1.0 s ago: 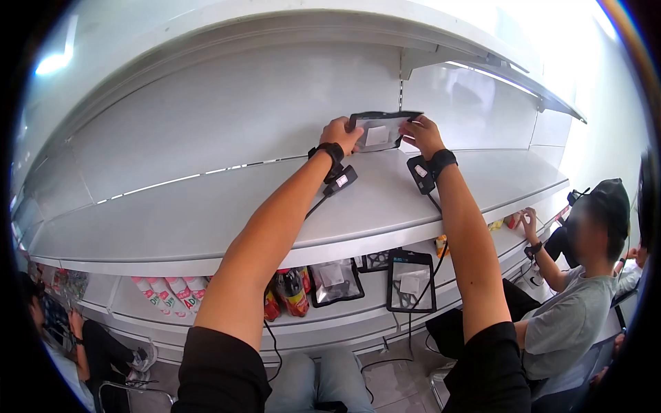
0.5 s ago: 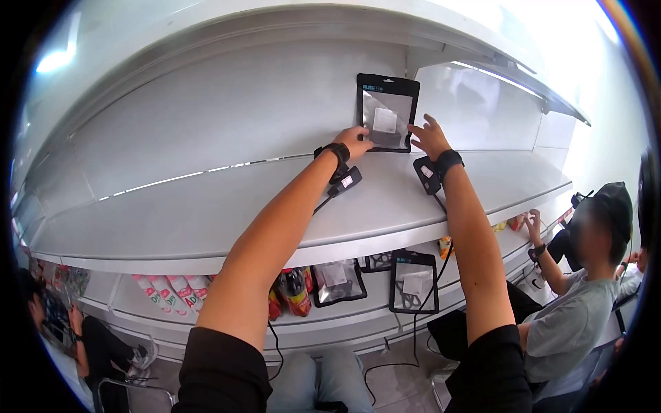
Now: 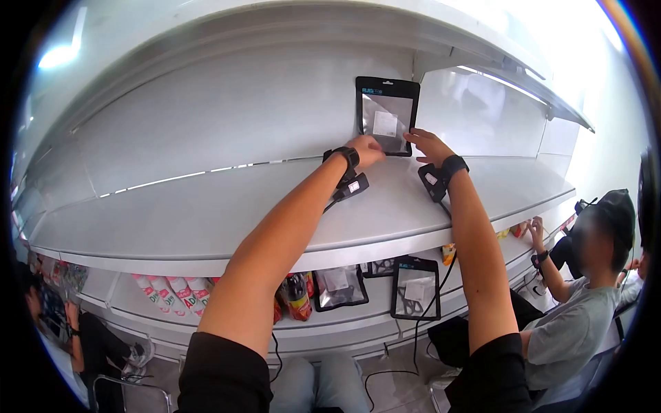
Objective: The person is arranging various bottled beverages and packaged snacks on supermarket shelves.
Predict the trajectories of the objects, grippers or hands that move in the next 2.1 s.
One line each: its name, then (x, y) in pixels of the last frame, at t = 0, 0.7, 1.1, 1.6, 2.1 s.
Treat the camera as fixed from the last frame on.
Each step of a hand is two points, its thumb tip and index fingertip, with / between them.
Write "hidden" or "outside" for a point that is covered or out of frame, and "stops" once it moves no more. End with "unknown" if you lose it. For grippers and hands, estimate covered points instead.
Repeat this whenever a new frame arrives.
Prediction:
black-edged clear zip pouch with white label: (386, 117) (392, 119) (389, 159) stops
black-edged clear zip pouch with gray parts: (415, 288) (415, 288) (415, 288) (415, 288) (396, 296)
left hand: (383, 158)/(377, 147) (379, 156)/(371, 148) (382, 98)/(377, 97) (403, 331)/(404, 322) (349, 329)/(329, 308)
right hand: (406, 133)/(409, 133) (406, 145)/(406, 142) (440, 104)/(432, 98) (433, 292)/(431, 288) (387, 301)/(390, 290)

